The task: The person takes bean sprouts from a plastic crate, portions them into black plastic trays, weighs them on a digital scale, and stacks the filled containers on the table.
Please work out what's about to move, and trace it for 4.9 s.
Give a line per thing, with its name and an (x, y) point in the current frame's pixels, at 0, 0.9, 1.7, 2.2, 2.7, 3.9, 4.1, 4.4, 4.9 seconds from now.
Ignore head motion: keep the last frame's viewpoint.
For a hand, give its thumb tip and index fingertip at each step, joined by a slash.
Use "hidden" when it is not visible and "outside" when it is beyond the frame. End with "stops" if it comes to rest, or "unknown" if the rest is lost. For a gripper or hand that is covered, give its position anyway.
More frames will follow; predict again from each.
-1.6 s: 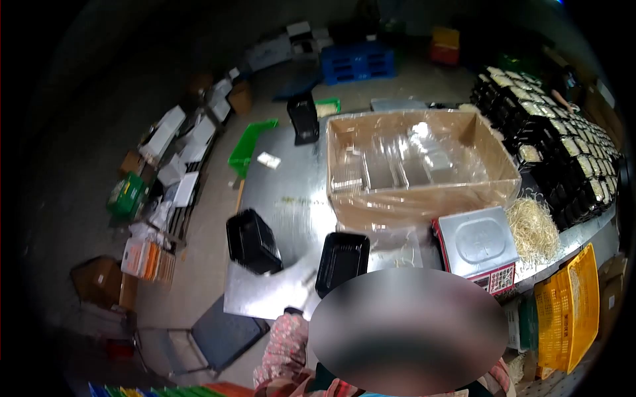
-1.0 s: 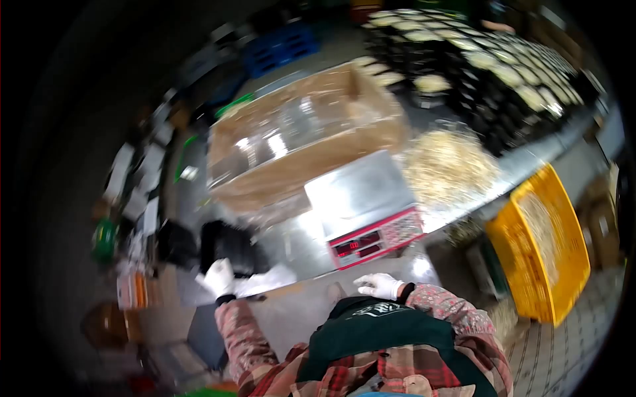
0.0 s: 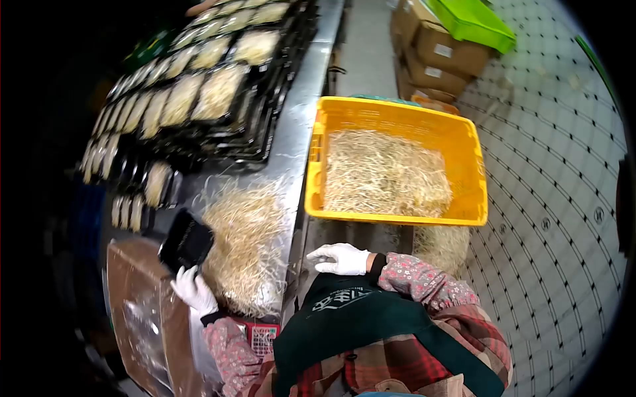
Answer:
black plastic tray: (186, 241) (216, 215) stops
bunch of bean sprouts: hidden hidden hidden hidden hidden (401, 142) (372, 152) (383, 153) (381, 160)
left hand: (195, 279)/(192, 272) (328, 180)/(328, 174) (352, 154)/(347, 140) (369, 198)/(375, 183) (372, 172)/(371, 162) (361, 179)/(364, 168) (369, 185)/(377, 160) (371, 172)/(369, 135) (376, 167)/(367, 158)
right hand: (320, 269)/(312, 259) (420, 173)/(438, 159) (421, 161)/(409, 124) (396, 206)/(384, 185) (399, 176)/(390, 166) (410, 146)/(411, 140) (389, 160)/(383, 134) (408, 162)/(412, 129) (397, 164)/(391, 154)

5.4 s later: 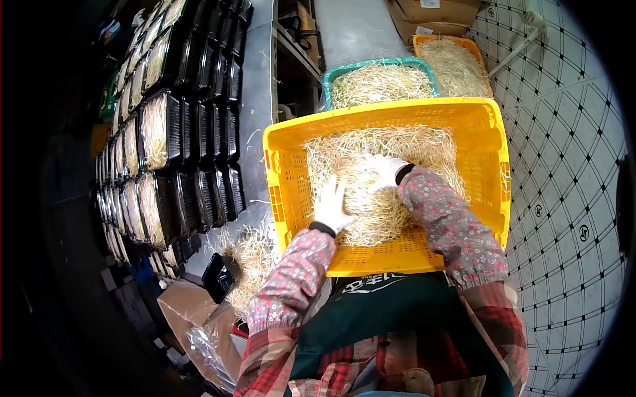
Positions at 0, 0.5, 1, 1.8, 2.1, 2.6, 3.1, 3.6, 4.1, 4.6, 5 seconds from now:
black plastic tray: (219, 278) (219, 278) (219, 278) (222, 287) (208, 327) (242, 369) (243, 371) (242, 372) (241, 379) (248, 366) (250, 358)
bunch of bean sprouts: (358, 187) (344, 211) (341, 192) (343, 209) (267, 268) (238, 379) (242, 375) (240, 372) (241, 379) (242, 368) (240, 370)
left hand: (353, 216)/(341, 180) (333, 212)/(329, 205) (201, 291)/(190, 289) (211, 305)/(208, 305) (210, 333)/(193, 340) (244, 370)/(239, 366) (248, 369)/(235, 368) (248, 370)/(236, 369) (243, 395)/(236, 395) (247, 369)/(236, 367) (249, 367)/(234, 367)
right hand: (371, 186)/(367, 151) (355, 238)/(347, 185) (360, 209)/(351, 162) (360, 216)/(350, 173) (289, 257)/(270, 237) (240, 370)/(232, 370) (254, 373)/(238, 367) (236, 357)/(234, 353) (237, 320)/(229, 314) (246, 360)/(232, 355) (218, 361)/(219, 357)

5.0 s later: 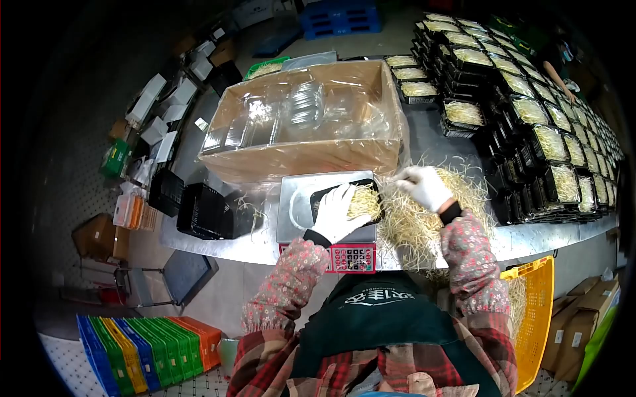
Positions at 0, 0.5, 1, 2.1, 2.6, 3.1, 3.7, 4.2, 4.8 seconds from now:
black plastic tray: (348, 203) (348, 203) (348, 203) (346, 203) (345, 205) (344, 204) (387, 189) (468, 103) (463, 102)
bunch of bean sprouts: (358, 203) (347, 202) (347, 200) (344, 204) (344, 206) (342, 205) (388, 189) (468, 103) (464, 101)
clear plastic lid: hidden hidden (337, 109) (343, 202) (343, 204) (343, 203) (389, 187) (468, 102) (464, 101)
left hand: (365, 218)/(352, 188) (355, 202)/(353, 189) (349, 197)/(344, 178) (318, 200)/(314, 186) (314, 193)/(316, 185) (318, 226)/(316, 223) (356, 201)/(349, 198) (356, 188)/(355, 179) (232, 221)/(200, 219)
right hand: (399, 183)/(400, 182) (343, 210)/(354, 182) (329, 121)/(333, 97) (372, 191)/(370, 179) (362, 180)/(364, 182) (373, 216)/(380, 212) (422, 202)/(428, 194) (475, 110)/(479, 116) (478, 138)/(473, 134)

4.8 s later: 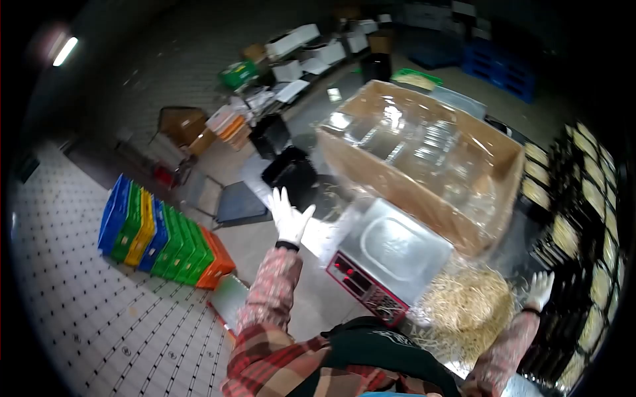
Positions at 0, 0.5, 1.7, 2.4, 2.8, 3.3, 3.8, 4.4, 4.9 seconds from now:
black plastic tray: (289, 174) (288, 179) (500, 330) stops
left hand: (312, 208)/(285, 188) (276, 187)/(273, 182) outside/(490, 396) outside outside outside outside outside outside
right hand: (551, 277)/(550, 270) (507, 316)/(506, 312) outside outside outside outside outside outside outside

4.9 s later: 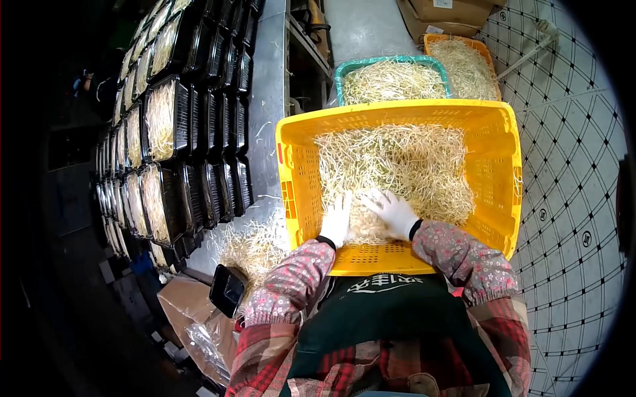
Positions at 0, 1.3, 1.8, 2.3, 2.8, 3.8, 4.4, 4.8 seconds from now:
black plastic tray: (228, 291) (228, 291) (228, 291) (228, 291) (228, 291) (230, 272) (220, 355) (248, 368)
bunch of bean sprouts: (364, 216) (383, 197) (393, 171) (382, 162) (370, 179) (368, 181) (220, 345) (243, 365)
left hand: (354, 229)/(346, 195) (371, 208)/(382, 167) (378, 186)/(373, 164) (355, 201)/(347, 171) (362, 195)/(355, 187) (227, 291)/(227, 291) (226, 363)/(210, 363) (247, 376)/(237, 377)
right hand: (382, 229)/(370, 199) (399, 219)/(394, 164) (424, 161)/(415, 152) (402, 163)/(409, 132) (377, 206)/(385, 158) (380, 201)/(376, 158) (228, 351)/(217, 347) (251, 371)/(243, 369)

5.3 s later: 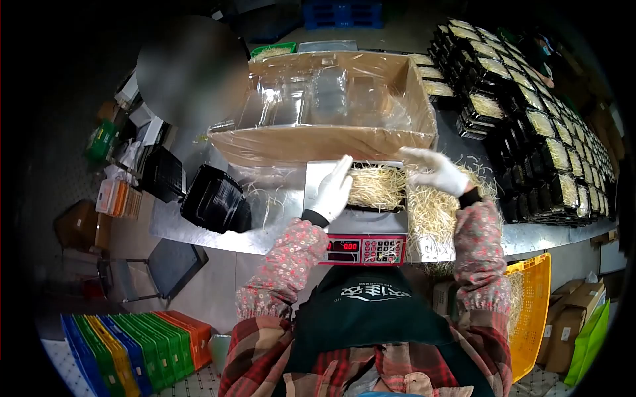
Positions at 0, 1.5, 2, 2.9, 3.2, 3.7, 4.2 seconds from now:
clear plastic lid: hidden hidden hidden hidden hidden (375, 102) (387, 112)
left hand: (348, 178)/(346, 158) (359, 187)/(342, 159) (384, 198)/(377, 171) (382, 204)/(374, 168) (382, 190)/(377, 173) (388, 181)/(384, 168) (390, 181)/(384, 167)
right hand: (410, 184)/(404, 148) (391, 185)/(389, 158) (410, 183)/(410, 181) (379, 185)/(383, 163) (366, 182)/(376, 173) (365, 105)/(363, 80) (388, 112)/(388, 107)

